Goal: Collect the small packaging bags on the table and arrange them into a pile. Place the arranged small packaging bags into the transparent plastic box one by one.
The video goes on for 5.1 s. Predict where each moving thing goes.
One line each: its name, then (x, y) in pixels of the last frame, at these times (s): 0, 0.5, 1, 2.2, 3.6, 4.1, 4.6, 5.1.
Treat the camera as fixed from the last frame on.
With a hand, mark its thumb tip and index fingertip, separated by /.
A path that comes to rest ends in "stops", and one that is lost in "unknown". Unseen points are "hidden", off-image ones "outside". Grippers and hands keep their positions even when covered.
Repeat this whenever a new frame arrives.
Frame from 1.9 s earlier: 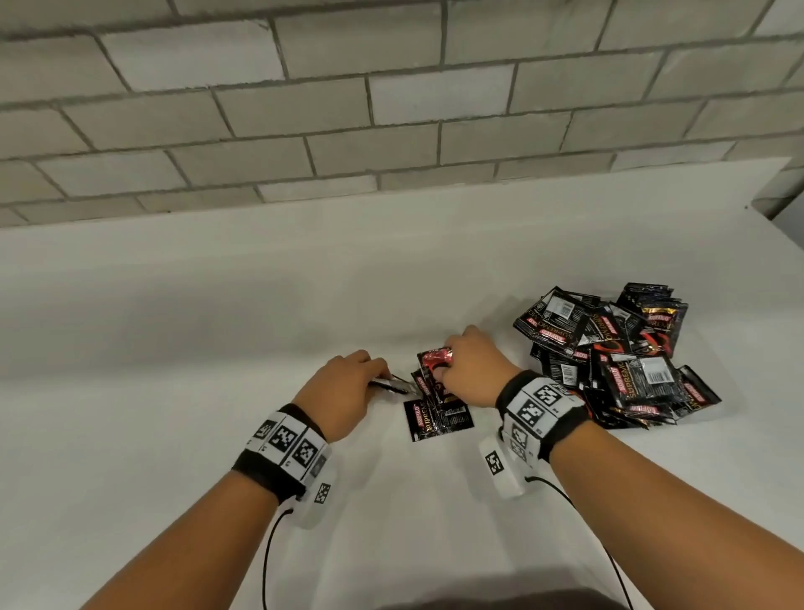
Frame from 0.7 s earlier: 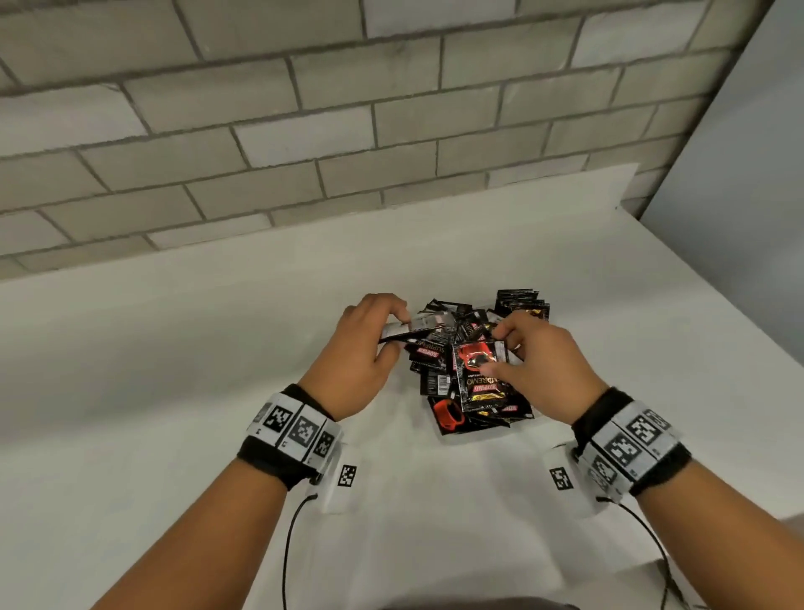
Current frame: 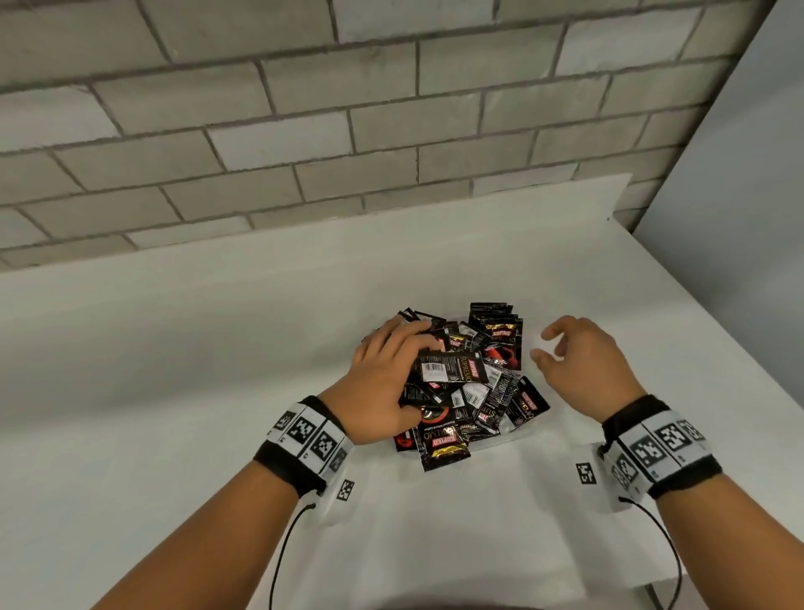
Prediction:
large handful of black and red coffee sachets: hidden hidden hidden hidden (376, 381) (373, 351) (359, 359) (305, 362)
left hand: (421, 412)/(439, 344) (423, 444)/(427, 364) (408, 474)/(403, 369) (367, 359)/(397, 315) (393, 404)/(402, 371) (381, 354)/(376, 329) (373, 341)/(379, 307) (327, 349)/(320, 284)
right hand: (535, 350)/(544, 340) (513, 391)/(506, 385) (453, 366)/(447, 351) (451, 382)/(437, 355) (454, 437)/(442, 372) (457, 373)/(449, 336) (346, 397)/(355, 333) (461, 388)/(468, 385)

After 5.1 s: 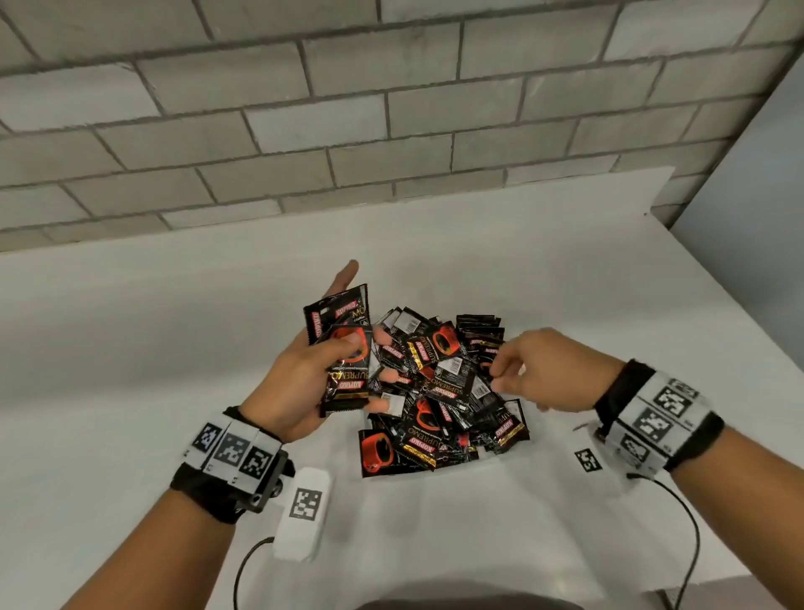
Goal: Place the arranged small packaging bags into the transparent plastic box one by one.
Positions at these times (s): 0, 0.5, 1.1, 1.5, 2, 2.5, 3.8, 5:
large handful of black and red coffee sachets: (342, 347) (346, 359) (395, 374) (394, 376) (388, 373) (425, 351) (406, 369) (389, 358)
left hand: (364, 335)/(360, 270) (365, 360)/(372, 331) (391, 392)/(421, 370) (391, 393)/(422, 372) (386, 388)/(414, 367) (458, 363)/(447, 329) (404, 383)/(435, 366) (404, 357)/(425, 320)
right hand: (492, 381)/(499, 379) (457, 369)/(455, 338) (467, 390)/(507, 395) (462, 431)/(480, 375) (477, 407)/(486, 388) (469, 353)/(467, 348) (475, 409)/(488, 396) (507, 350)/(515, 326)

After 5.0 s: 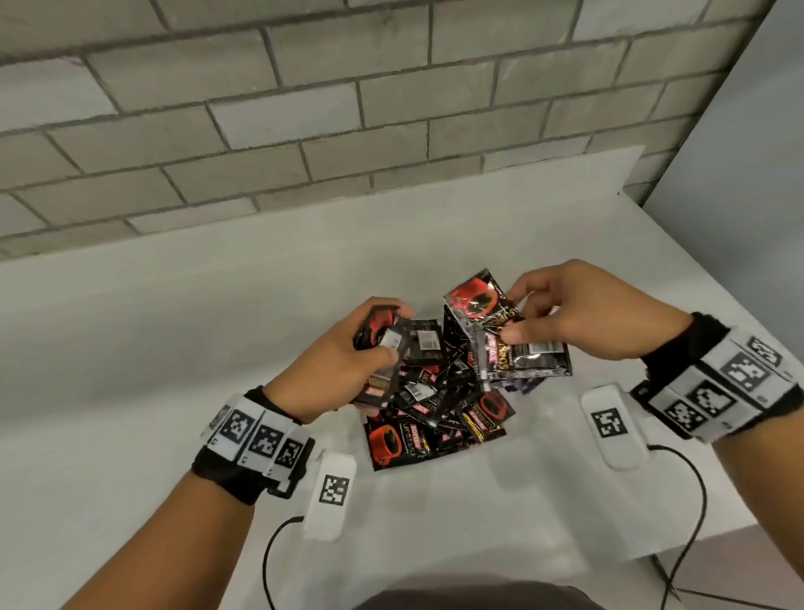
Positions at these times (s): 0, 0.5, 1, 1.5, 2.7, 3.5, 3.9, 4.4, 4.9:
large handful of black and red coffee sachets: (381, 352) (399, 343) (392, 335) (393, 340) (372, 359) stops
left hand: (396, 350)/(415, 310) (429, 337)/(432, 306) (419, 320)/(419, 294) (412, 333)/(417, 305) (385, 360)/(392, 339) (392, 364)/(398, 342) (396, 363)/(397, 342) (392, 361)/(397, 340) (395, 357)/(400, 334)
right hand: (498, 335)/(504, 311) (417, 347)/(418, 322) (445, 298)/(444, 299) (425, 323)/(439, 322) (495, 348)/(492, 327) (486, 325)/(469, 303) (466, 357)/(443, 311) (464, 349)/(464, 303) (479, 325)/(469, 315)

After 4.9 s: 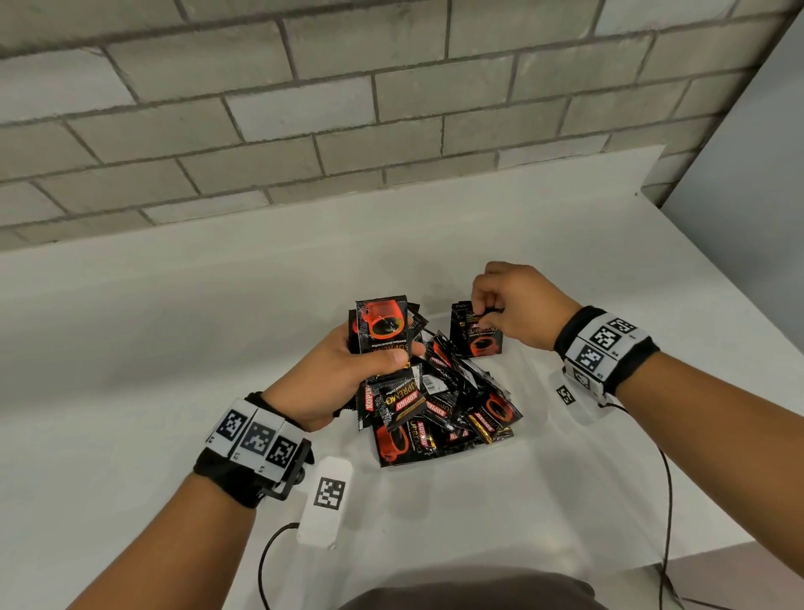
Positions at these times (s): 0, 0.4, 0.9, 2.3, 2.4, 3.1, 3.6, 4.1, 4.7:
large handful of black and red coffee sachets: (386, 356) (386, 357) (384, 356) (392, 344) (386, 345) (394, 340) (400, 342) (432, 359) (423, 343)
black coffee sachet with red cup: hidden hidden (381, 328) (482, 298) (495, 298) (496, 317) (482, 338) hidden hidden
black coffee sachet with red cup: hidden hidden hidden (385, 321) (381, 320) (390, 315) (395, 319) (430, 333) (495, 281)
left hand: (403, 354)/(409, 331) (405, 354)/(411, 333) (402, 353)/(407, 333) (413, 349)/(420, 328) (408, 349)/(415, 326) (419, 343)/(413, 324) (422, 343)/(419, 325) (454, 369)/(456, 344) (444, 354)/(433, 308)
right hand: (489, 324)/(479, 314) (482, 329)/(466, 301) (478, 334)/(469, 300) (487, 306)/(477, 298) (504, 304)/(487, 287) (500, 310)/(487, 308) (486, 330)/(491, 322) (458, 309)/(457, 290) (503, 303)/(510, 294)

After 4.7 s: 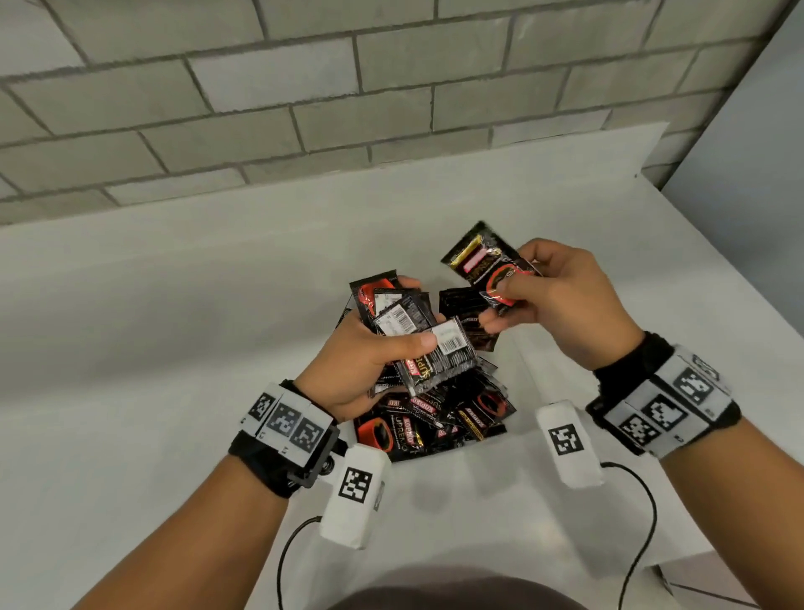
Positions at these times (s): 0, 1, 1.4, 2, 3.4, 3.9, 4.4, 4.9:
large handful of black and red coffee sachets: (408, 333) (365, 325) (378, 333) (389, 324) (389, 323) (373, 322) stops
black coffee sachet with red cup: (487, 265) (489, 328) (474, 328) (476, 331) hidden hidden hidden hidden
black coffee sachet with red cup: hidden hidden hidden hidden (427, 323) (498, 306) (482, 314) (482, 325)
left hand: (431, 346)/(420, 295) (390, 328)/(372, 282) (408, 334)/(387, 291) (408, 328)/(395, 285) (415, 322)/(420, 287) (399, 320)/(398, 296) stops
right hand: (496, 290)/(504, 280) (503, 325)/(507, 319) (487, 325)/(493, 306) (478, 328)/(489, 294) (464, 339)/(429, 322) (492, 312)/(495, 295) (477, 319)/(478, 306) (485, 320)/(470, 311)

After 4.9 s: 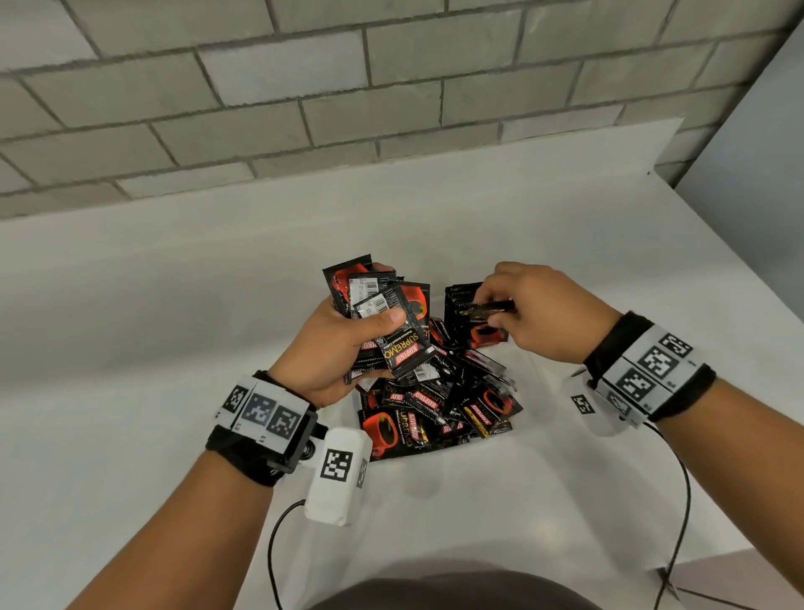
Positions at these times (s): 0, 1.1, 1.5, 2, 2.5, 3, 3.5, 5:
large handful of black and red coffee sachets: (381, 316) (403, 312) (395, 323) (373, 318) (377, 324) (378, 322) (381, 322) (388, 319)
black coffee sachet with red cup: (402, 340) (433, 337) (442, 301) (494, 318) (504, 325) (484, 327) (485, 332) hidden
black coffee sachet with red cup: hidden hidden (430, 336) (402, 320) (406, 328) (406, 328) (408, 326) (496, 330)
left hand: (404, 315)/(408, 286) (428, 305)/(437, 292) (411, 284)/(433, 298) (394, 312)/(397, 293) (398, 319)/(402, 297) (398, 318)/(400, 296) (401, 319)/(405, 297) (421, 321)/(422, 307)
right hand: (492, 316)/(476, 307) (433, 381)/(436, 317) (465, 303)/(461, 308) (515, 299)/(511, 308) (524, 312)/(513, 314) (489, 311)/(490, 307) (488, 321)/(493, 315) (503, 326)/(504, 302)

